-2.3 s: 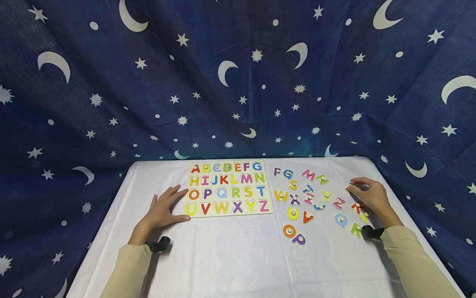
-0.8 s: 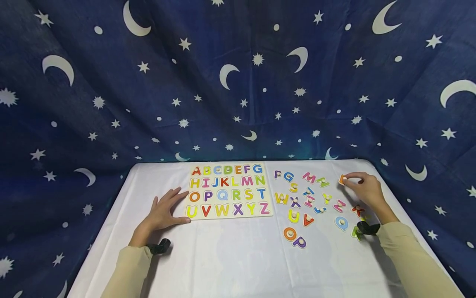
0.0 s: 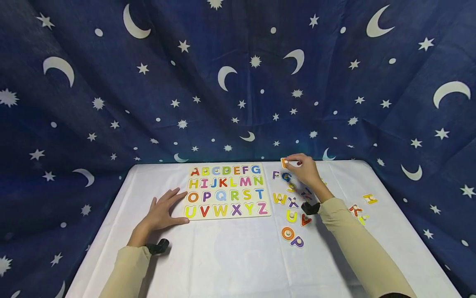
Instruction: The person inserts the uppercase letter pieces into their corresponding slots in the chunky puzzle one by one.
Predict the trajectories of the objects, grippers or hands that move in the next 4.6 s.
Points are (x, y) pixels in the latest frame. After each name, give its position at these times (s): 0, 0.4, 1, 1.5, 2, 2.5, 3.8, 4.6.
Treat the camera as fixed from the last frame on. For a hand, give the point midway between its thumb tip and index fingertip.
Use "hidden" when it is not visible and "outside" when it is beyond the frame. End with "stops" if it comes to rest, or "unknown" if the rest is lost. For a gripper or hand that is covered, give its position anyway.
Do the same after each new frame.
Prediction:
orange letter E piece: (285, 162) (256, 166) (237, 170) stops
right hand: (288, 163) (258, 164) (239, 169) (237, 170) (237, 170) (239, 169) (312, 171) (345, 178)

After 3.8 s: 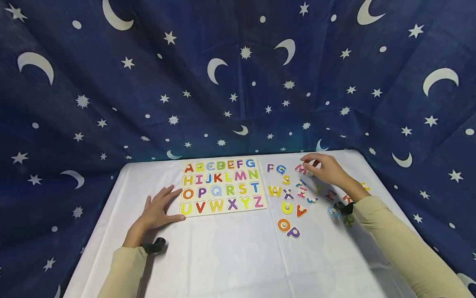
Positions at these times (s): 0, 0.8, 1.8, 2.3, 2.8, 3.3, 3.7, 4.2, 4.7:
purple letter F piece: (271, 167) (271, 167) (271, 167) (271, 167) (271, 167) (270, 168) (266, 166) (243, 163) (239, 164)
right hand: (306, 164) (338, 170) (337, 178) (314, 174) (280, 165) (273, 168) (269, 165) (246, 162) (241, 163)

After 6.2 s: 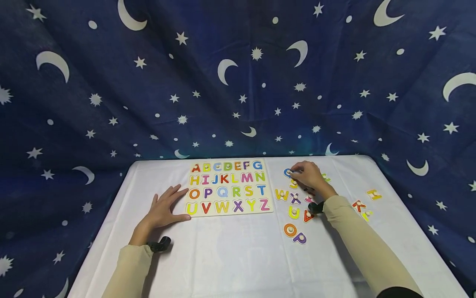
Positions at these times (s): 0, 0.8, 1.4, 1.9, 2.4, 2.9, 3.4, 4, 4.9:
blue letter G piece: (289, 173) (287, 172) (279, 167) (255, 164) stops
right hand: (293, 173) (290, 173) (281, 167) (257, 162) (256, 164) (258, 164) (259, 164) (259, 164) (266, 159)

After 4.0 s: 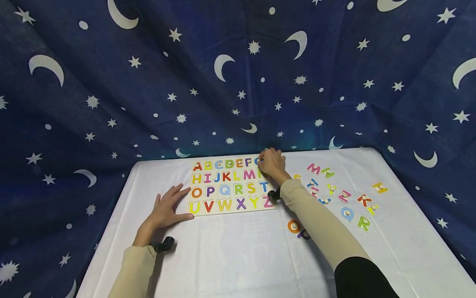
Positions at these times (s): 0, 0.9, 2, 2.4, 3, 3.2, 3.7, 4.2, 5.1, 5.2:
yellow letter H piece: (380, 188) (380, 188) (380, 188) (380, 188) (380, 188) (380, 188) (379, 187) (378, 185) (363, 173) (347, 166)
right hand: (261, 161) (268, 156) (293, 166) (300, 167) (320, 168) (337, 168) (373, 177) (386, 188) (370, 174) (353, 165)

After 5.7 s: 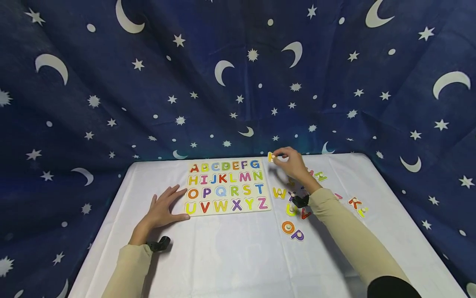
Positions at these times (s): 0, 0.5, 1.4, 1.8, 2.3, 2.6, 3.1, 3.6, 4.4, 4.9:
yellow letter H piece: (271, 156) (224, 165) (191, 179) stops
right hand: (275, 157) (226, 165) (193, 179) (193, 180) (193, 180) (195, 175) (226, 168) (275, 165) (313, 190) (312, 196)

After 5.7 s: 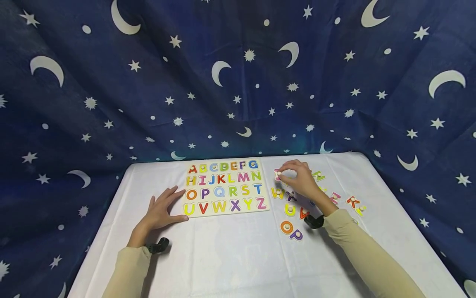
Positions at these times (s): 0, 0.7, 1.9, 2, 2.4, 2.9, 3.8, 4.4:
pink letter I piece: (278, 174) (212, 176) (201, 180) stops
right hand: (281, 175) (212, 174) (201, 181) (201, 181) (204, 175) (244, 170) (323, 197) (321, 205)

